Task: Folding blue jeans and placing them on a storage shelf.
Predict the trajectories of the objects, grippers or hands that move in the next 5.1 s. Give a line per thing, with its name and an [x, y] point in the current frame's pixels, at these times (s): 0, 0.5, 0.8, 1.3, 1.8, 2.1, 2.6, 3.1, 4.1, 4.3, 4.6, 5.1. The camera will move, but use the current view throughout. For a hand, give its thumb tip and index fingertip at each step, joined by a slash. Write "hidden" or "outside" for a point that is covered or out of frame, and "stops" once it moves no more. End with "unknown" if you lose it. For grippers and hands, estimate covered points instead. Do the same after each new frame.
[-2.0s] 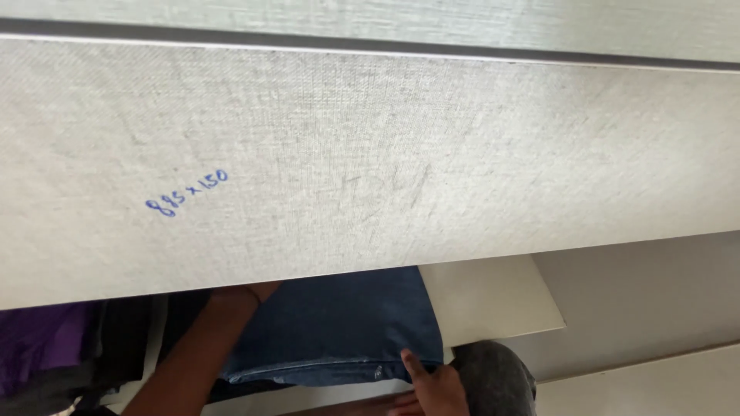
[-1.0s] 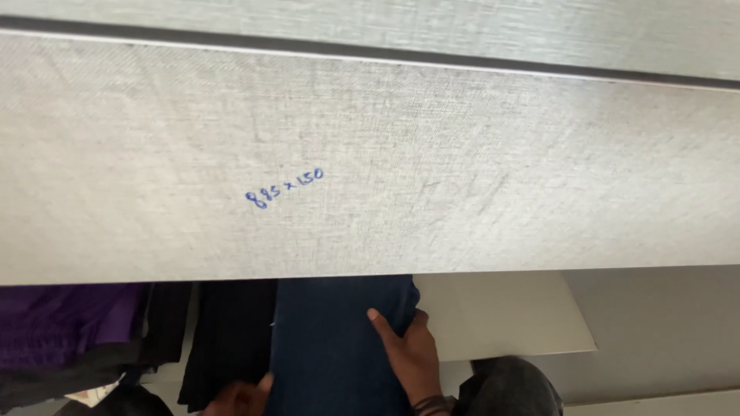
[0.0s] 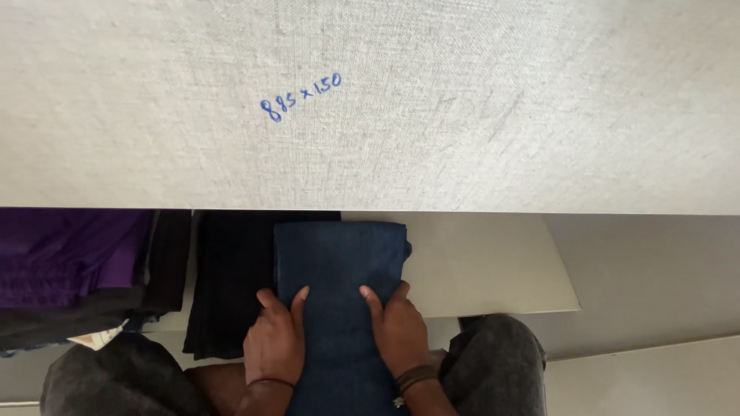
blue jeans: [340, 324] [339, 334] [331, 344] [329, 334] [330, 332] [327, 332] [333, 332] [333, 350] stops
left hand: [306, 296]/[271, 307] [332, 329]/[264, 323] [316, 326]/[266, 337] [278, 304]/[251, 323] [271, 248]/[243, 276] [270, 255]/[254, 273] [329, 278]/[295, 243] [335, 356]/[320, 320] [318, 393]/[288, 348] [301, 391]/[258, 345] [325, 398]/[304, 353] [326, 399]/[308, 357]
right hand: [364, 290]/[400, 292] [353, 328]/[409, 318] [351, 325]/[396, 305] [363, 304]/[395, 293] [374, 249]/[390, 271] [363, 259]/[389, 255] [333, 284]/[366, 256] unknown

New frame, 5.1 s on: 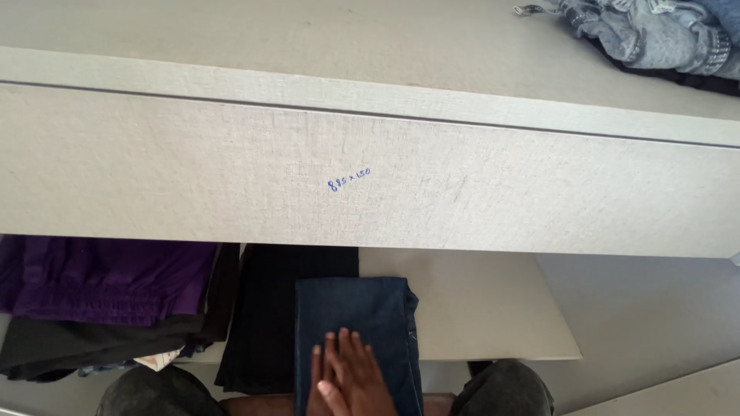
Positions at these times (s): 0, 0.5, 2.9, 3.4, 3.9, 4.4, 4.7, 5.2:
left hand: [356, 369]/[345, 335] [350, 344]/[328, 312] unknown
right hand: [331, 371]/[349, 336] [349, 335]/[375, 320] [307, 351]/[326, 310] [299, 360]/[316, 318] [364, 326]/[396, 312] [412, 317]/[416, 338] [387, 330]/[405, 346] [392, 343]/[409, 345]

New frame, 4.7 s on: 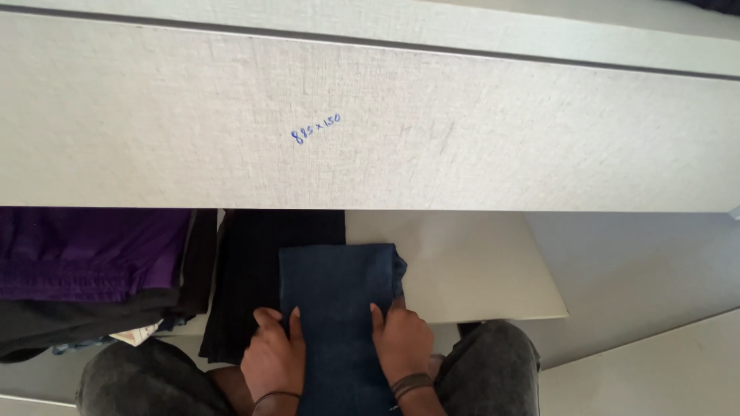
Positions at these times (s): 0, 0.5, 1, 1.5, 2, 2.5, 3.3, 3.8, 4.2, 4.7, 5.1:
blue jeans: [342, 335] [341, 332] [345, 330] [345, 326] [343, 325] [344, 326] [345, 308] [343, 318] [347, 317] [337, 315] [324, 320]
left hand: [297, 312]/[274, 320] [295, 312]/[289, 334] [295, 310]/[299, 318] [294, 283]/[300, 287] [295, 277]/[283, 280] [326, 285]/[303, 255] [293, 271]/[296, 259] [244, 348]/[263, 340] [305, 334]/[283, 351] [297, 297]/[292, 301] [265, 311]/[254, 318]
right hand: [373, 305]/[392, 320] [379, 318]/[397, 318] [388, 299]/[391, 316] [388, 282]/[378, 289] [381, 272]/[392, 267] [335, 280]/[363, 254] [406, 277]/[403, 261] [431, 340]/[413, 320] [376, 312]/[413, 315] [377, 297]/[378, 291] [373, 302]/[394, 313]

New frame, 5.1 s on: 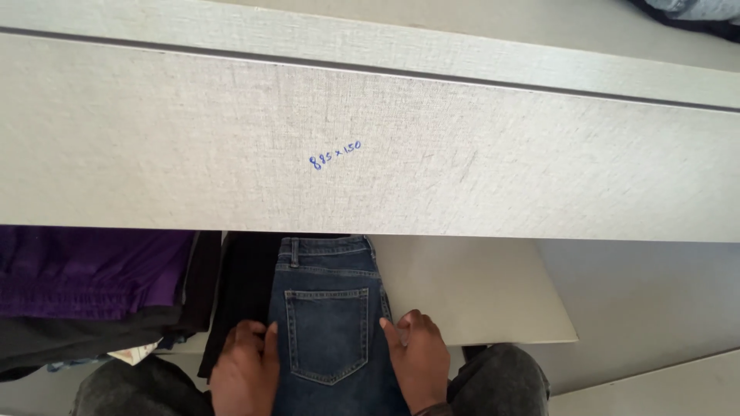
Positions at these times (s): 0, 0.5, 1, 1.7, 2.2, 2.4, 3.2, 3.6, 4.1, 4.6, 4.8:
left hand: [271, 329]/[259, 336] [287, 330]/[262, 332] [278, 324]/[268, 350] [284, 348]/[254, 382] [282, 324]/[269, 345] [278, 318]/[277, 349] [328, 313]/[320, 272] [329, 300]/[305, 263] [340, 290]/[323, 251] [356, 325]/[349, 288] [356, 325]/[346, 283]
right hand: [382, 322]/[402, 334] [374, 343]/[398, 343] [380, 351]/[398, 355] [409, 391]/[418, 383] [392, 324]/[395, 342] [392, 312]/[402, 337] [324, 317]/[341, 281] [360, 302]/[396, 282] [347, 272]/[376, 241] [323, 316]/[341, 284] [330, 314]/[350, 282]

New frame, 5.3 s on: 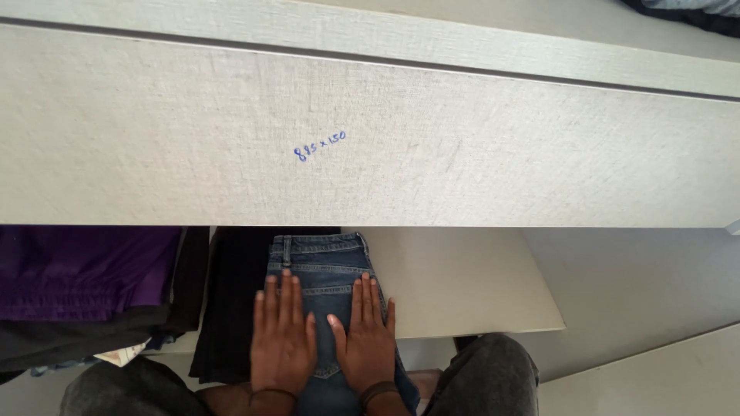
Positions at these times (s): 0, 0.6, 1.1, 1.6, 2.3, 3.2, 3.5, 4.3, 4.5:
blue jeans: [326, 333] [334, 324] [356, 317] [377, 314] [361, 310] [367, 316] [370, 315] [338, 318] [340, 317]
folded black pants: [231, 295] [231, 295] [231, 295] [231, 295] [262, 283] [255, 272] stops
left hand: [314, 317]/[294, 279] [294, 307]/[262, 313] [312, 333]/[303, 283] [286, 321]/[335, 306] [299, 312]/[284, 271] [341, 320]/[292, 320] [342, 304]/[319, 287] [306, 327]/[288, 337] [296, 324]/[294, 343]
right hand: [334, 316]/[364, 282] [365, 304]/[383, 301] [410, 316]/[416, 283] [447, 313]/[444, 298] [391, 322]/[414, 318] [386, 320]/[412, 325] [392, 316]/[406, 310] [368, 327]/[397, 327] [380, 318]/[398, 325]

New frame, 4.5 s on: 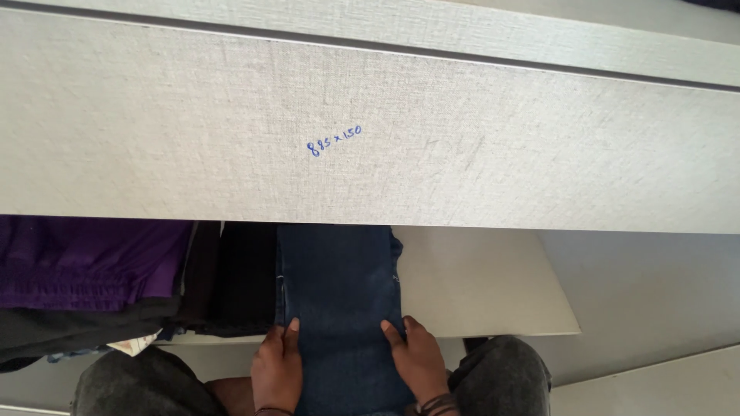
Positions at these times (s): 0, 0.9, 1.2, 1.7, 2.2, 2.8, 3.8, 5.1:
left hand: [294, 325]/[292, 344] [304, 277]/[303, 322] [291, 279]/[297, 298] [332, 323]/[323, 282] [308, 295]/[272, 267] [331, 310]/[294, 283] [333, 297]/[326, 257] [311, 267]/[288, 245]
right hand: [382, 322]/[401, 329] [379, 281]/[382, 306] [381, 277]/[376, 297] [330, 310]/[350, 289] [373, 297]/[410, 284] [339, 303]/[369, 282] [323, 287]/[335, 256] [357, 272]/[387, 246]

